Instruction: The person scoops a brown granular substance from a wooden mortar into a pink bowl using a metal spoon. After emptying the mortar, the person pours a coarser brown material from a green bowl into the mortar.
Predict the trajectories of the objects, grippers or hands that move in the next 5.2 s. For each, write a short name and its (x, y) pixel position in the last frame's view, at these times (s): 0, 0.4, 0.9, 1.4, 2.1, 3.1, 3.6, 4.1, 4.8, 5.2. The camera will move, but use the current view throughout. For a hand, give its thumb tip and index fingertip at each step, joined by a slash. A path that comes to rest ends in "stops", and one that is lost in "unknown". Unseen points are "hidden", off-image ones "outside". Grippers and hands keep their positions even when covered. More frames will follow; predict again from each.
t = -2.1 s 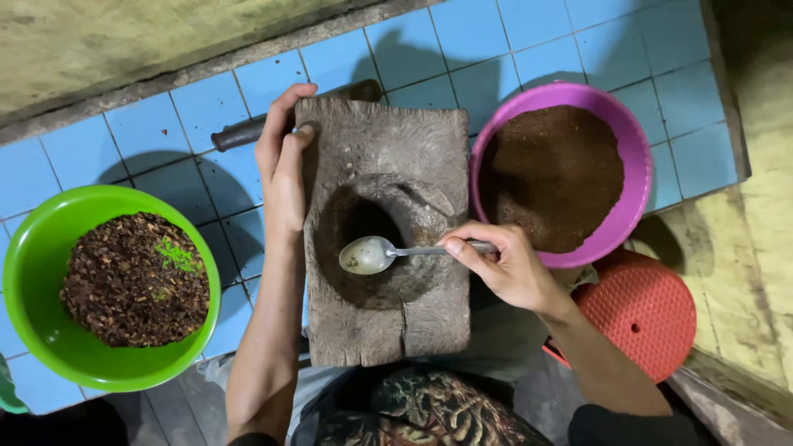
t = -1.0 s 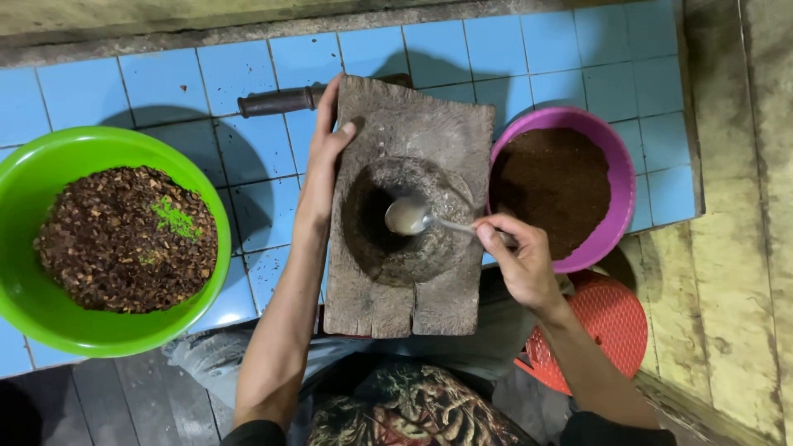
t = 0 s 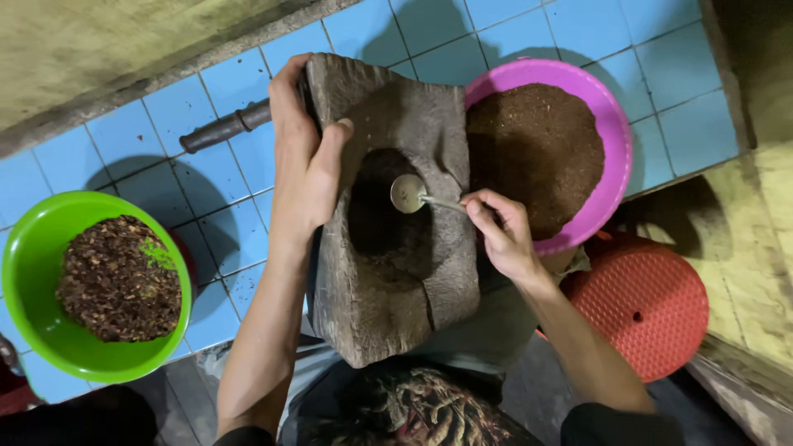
wooden mortar: (392, 211) (409, 208) (410, 206) (411, 208) (403, 211) (416, 210) stops
metal spoon: (432, 201) (436, 202) (444, 178) (440, 177) (433, 177) (454, 177) (492, 159) (505, 156) (520, 143) (493, 166)
left hand: (341, 126)/(319, 68) (372, 119)/(349, 50) (370, 121)/(343, 39) (373, 119)/(348, 41) (350, 123)/(326, 55) (360, 124)/(326, 59) (374, 122)/(340, 58) (364, 122)/(331, 59) stops
right hand: (470, 204)/(462, 208) (479, 208)/(472, 207) (450, 203)/(436, 188) (437, 188)/(428, 176) (455, 179)/(442, 165) (467, 177)/(452, 167) (524, 150)/(509, 140) (539, 144)/(522, 139) (558, 127)/(545, 119) (524, 156)/(508, 150)

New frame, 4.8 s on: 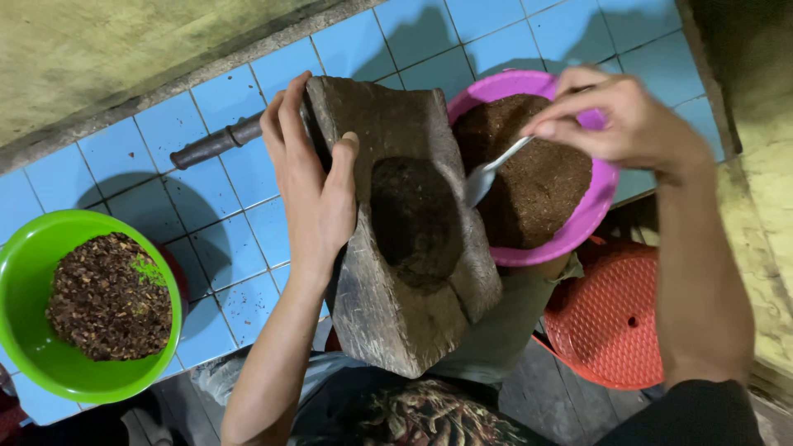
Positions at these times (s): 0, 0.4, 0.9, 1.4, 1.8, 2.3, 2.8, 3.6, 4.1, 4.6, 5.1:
metal spoon: (506, 156) (480, 179) (482, 179) (501, 168) (507, 165) (523, 154) (500, 168) (509, 171) (478, 181) (451, 190) (491, 178)
right hand: (541, 140)/(529, 133) (510, 168)/(494, 163) (508, 170)/(496, 162) (530, 154)/(517, 152) (535, 152)/(520, 146) (552, 148)/(537, 135) (519, 162)/(503, 153) (537, 163)/(522, 162) (438, 207)/(429, 194) (468, 194)/(456, 184) (521, 173)/(511, 163)

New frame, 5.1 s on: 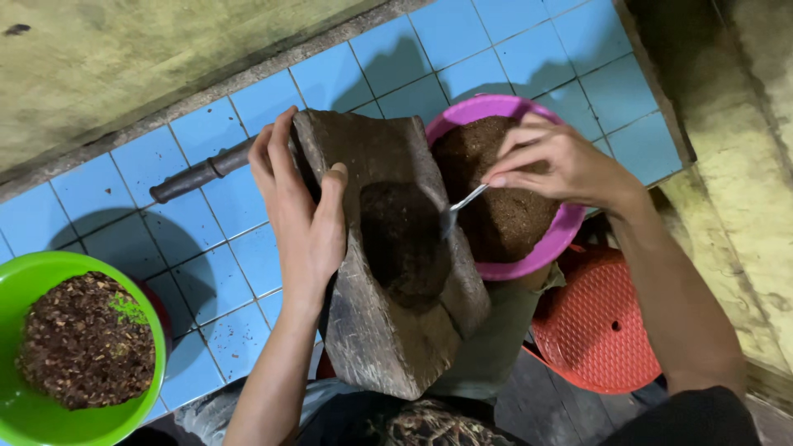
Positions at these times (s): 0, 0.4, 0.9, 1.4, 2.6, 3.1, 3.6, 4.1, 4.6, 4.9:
wooden mortar: (395, 250) (388, 252) (339, 271) (308, 277) (282, 279) (254, 298) (271, 297) (273, 274) (256, 284) (253, 284)
metal spoon: (470, 198) (481, 151) (398, 200) (360, 215) (271, 103) (363, 217) (377, 199) (374, 211) (353, 200) (287, 230)
left hand: (334, 173)/(297, 114) (320, 176)/(286, 116) (242, 205)/(208, 153) (193, 220)/(169, 173) (148, 372)/(188, 331) (15, 281)/(120, 272) (99, 336)/(107, 282) (121, 273)/(128, 249) (99, 314)/(74, 282) (117, 350)/(125, 328)
right hand: (498, 192)/(487, 183) (541, 160)/(531, 173) (435, 217)/(416, 208) (393, 232)/(379, 222) (320, 129)/(309, 115) (391, 260)/(383, 240) (406, 230)/(398, 213) (407, 246)/(394, 232) (390, 245)/(384, 216) (335, 278)/(327, 250)

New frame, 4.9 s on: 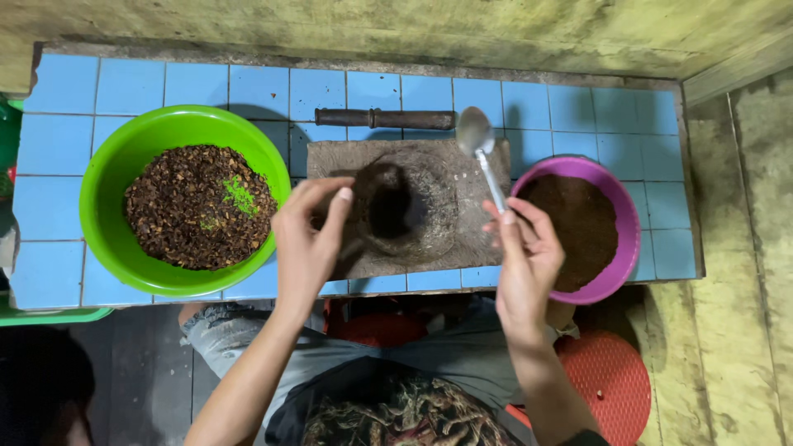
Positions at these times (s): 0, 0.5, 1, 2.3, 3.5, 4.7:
metal spoon: (487, 170) (411, 181) (401, 184) (399, 188) (98, 210) (133, 224)
left hand: (346, 192)/(356, 180) (414, 201)/(427, 198) (415, 223)/(423, 202) (353, 208)/(360, 205) (48, 225)/(52, 215) (96, 223)/(104, 213)
right hand: (507, 217)/(508, 196) (444, 222)/(444, 215) (419, 229)/(420, 221) (406, 189)/(403, 188) (354, 231)/(352, 230) (264, 265)/(268, 264)

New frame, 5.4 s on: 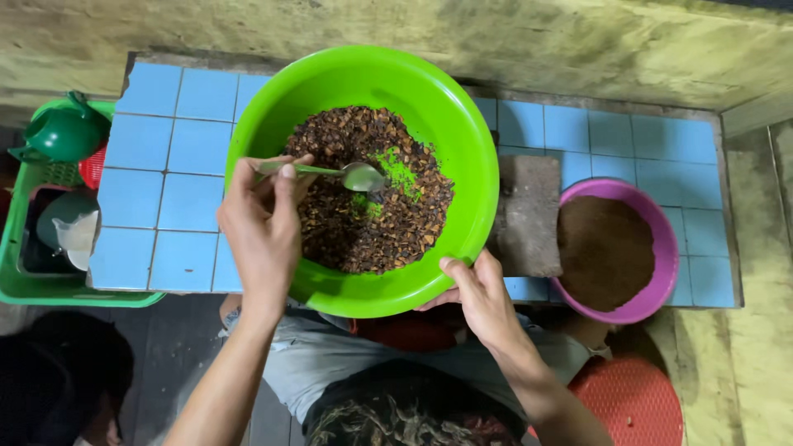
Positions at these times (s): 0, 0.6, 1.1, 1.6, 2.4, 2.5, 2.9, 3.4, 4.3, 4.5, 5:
metal spoon: (325, 171) (373, 201) (375, 198) (421, 144) (435, 177) (438, 184) (421, 170) (501, 97) (481, 144) (482, 139) (497, 140)
green plastic bowl: (362, 181) (372, 176) (378, 177) (470, 127) (620, 107) (611, 110) (601, 113) (580, 130) (565, 140) (563, 141) (589, 136)
left hand: (286, 168)/(293, 166) (345, 193)/(349, 197) (348, 179)/(360, 167) (390, 121)/(399, 104) (412, 168)/(419, 166) (415, 182)/(422, 181) (380, 171)/(387, 161) (480, 92)/(495, 86) (464, 126)/(470, 105) (464, 121)/(470, 103) (473, 117)/(469, 102)
right hand: (442, 257)/(434, 249) (447, 257)/(436, 247) (453, 245)/(443, 242) (533, 210)/(523, 208) (644, 197)/(633, 199) (640, 197)/(626, 200) (631, 200)/(618, 201) (620, 223)/(608, 215) (606, 221)/(596, 217) (608, 219)/(596, 216) (630, 217)/(617, 215)

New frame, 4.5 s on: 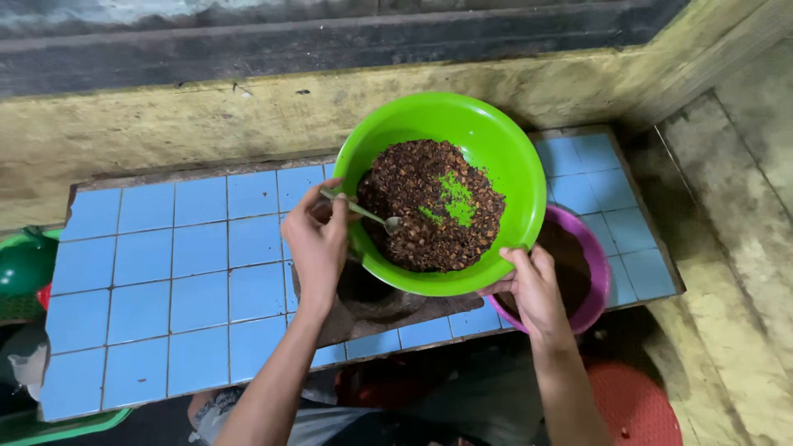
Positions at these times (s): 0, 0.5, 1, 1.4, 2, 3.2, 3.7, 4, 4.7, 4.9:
metal spoon: (362, 211) (370, 210) (348, 217) (336, 249) (328, 252) (375, 239) (387, 254) (387, 252) (378, 245) (360, 235)
green plastic bowl: (439, 195) (453, 188) (480, 183) (507, 174) (484, 189) (461, 207) (458, 210) (459, 207) (459, 208) (472, 201)
left hand: (341, 200)/(344, 184) (341, 197)/(340, 184) (304, 209)/(303, 200) (301, 248)/(305, 241) (294, 266)/(296, 256) (356, 237)/(363, 223) (360, 245)/(359, 225) (361, 243)/(358, 222) (349, 236)/(347, 217) (325, 229)/(321, 213)
right hand: (505, 249)/(499, 247) (520, 244)/(513, 244) (542, 242)/(535, 242) (560, 243)/(559, 251) (540, 256)/(541, 258) (525, 272)/(520, 264) (523, 273)/(520, 266) (523, 271)/(520, 263) (528, 268)/(523, 262) (534, 262)/(529, 257)

